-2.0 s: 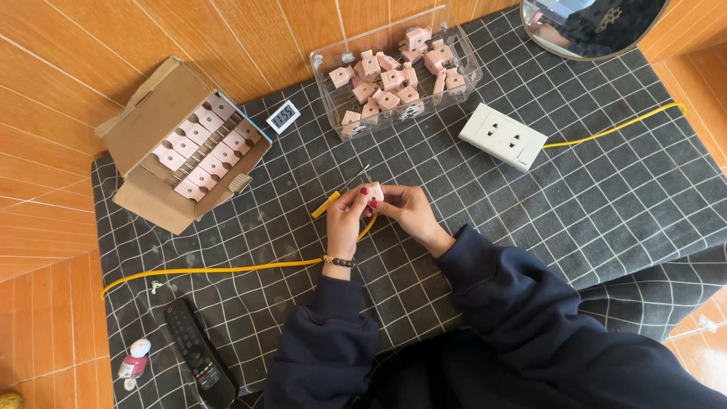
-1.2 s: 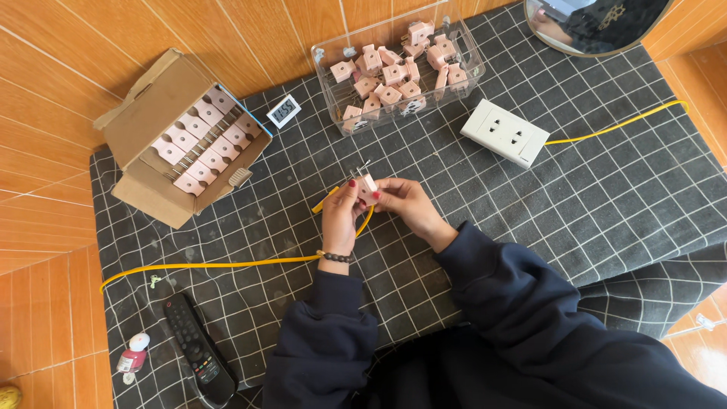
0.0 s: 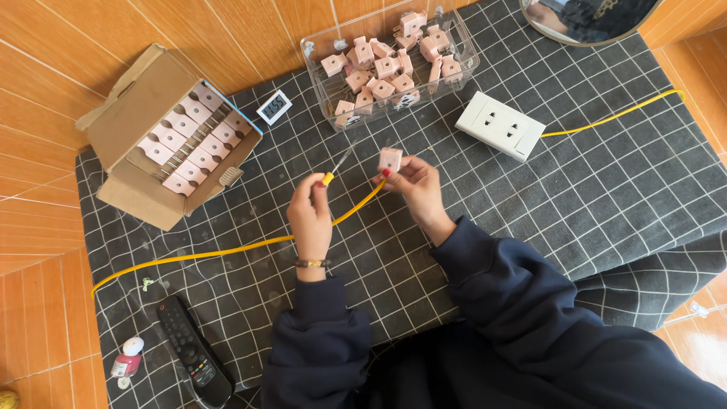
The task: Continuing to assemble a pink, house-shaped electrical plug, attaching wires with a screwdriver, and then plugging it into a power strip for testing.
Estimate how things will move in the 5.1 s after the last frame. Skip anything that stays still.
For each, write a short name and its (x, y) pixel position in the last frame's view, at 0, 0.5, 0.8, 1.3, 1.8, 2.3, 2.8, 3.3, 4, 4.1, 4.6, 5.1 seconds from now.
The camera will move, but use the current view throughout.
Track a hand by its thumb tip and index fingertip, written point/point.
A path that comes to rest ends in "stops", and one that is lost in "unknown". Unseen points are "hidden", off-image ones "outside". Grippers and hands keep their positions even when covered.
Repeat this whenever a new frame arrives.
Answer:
yellow-handled screwdriver: (328, 177) (356, 196) (354, 195) (352, 196) stops
left hand: (317, 183)/(321, 174) (357, 202)/(354, 192) (353, 198)/(352, 192) (346, 195)/(347, 193) (339, 192)/(346, 196) (349, 192)/(346, 187) (355, 196)/(352, 185) (350, 195)/(344, 186) (353, 195)/(347, 187) (350, 193)/(345, 187) (345, 193)/(340, 186) (353, 197)/(347, 186)

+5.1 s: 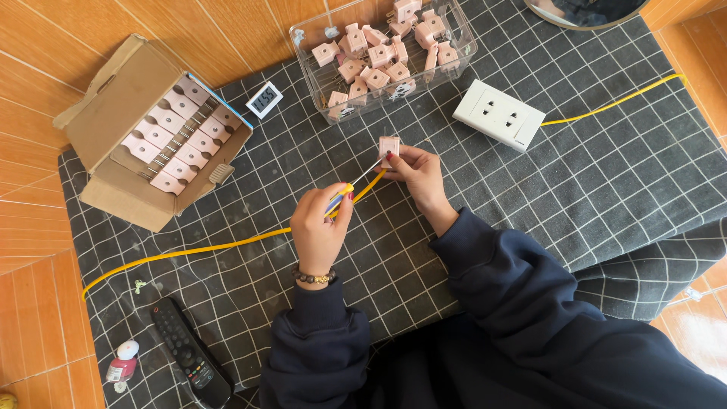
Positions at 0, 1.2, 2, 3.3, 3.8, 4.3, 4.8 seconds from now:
left hand: (350, 194)/(344, 183) (353, 193)/(347, 181) (347, 192)/(343, 192) (348, 191)/(347, 184) (348, 191)/(350, 183) (336, 185)/(341, 188) (335, 185)/(342, 187)
right hand: (385, 155)/(382, 147) (378, 157)/(383, 152) (378, 164)/(386, 156) (384, 166)/(392, 155) stops

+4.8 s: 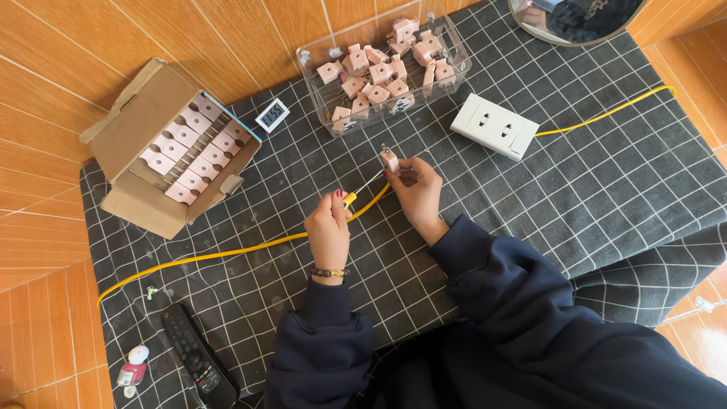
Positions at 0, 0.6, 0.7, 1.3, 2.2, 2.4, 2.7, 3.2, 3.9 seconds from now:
left hand: (338, 193)/(345, 196) (349, 197)/(338, 179) (339, 199)/(339, 194) (345, 197)/(341, 187) (359, 202)/(354, 194) (358, 201)/(355, 192) (343, 197)/(353, 208) (354, 200)/(355, 189) (353, 201)/(354, 190)

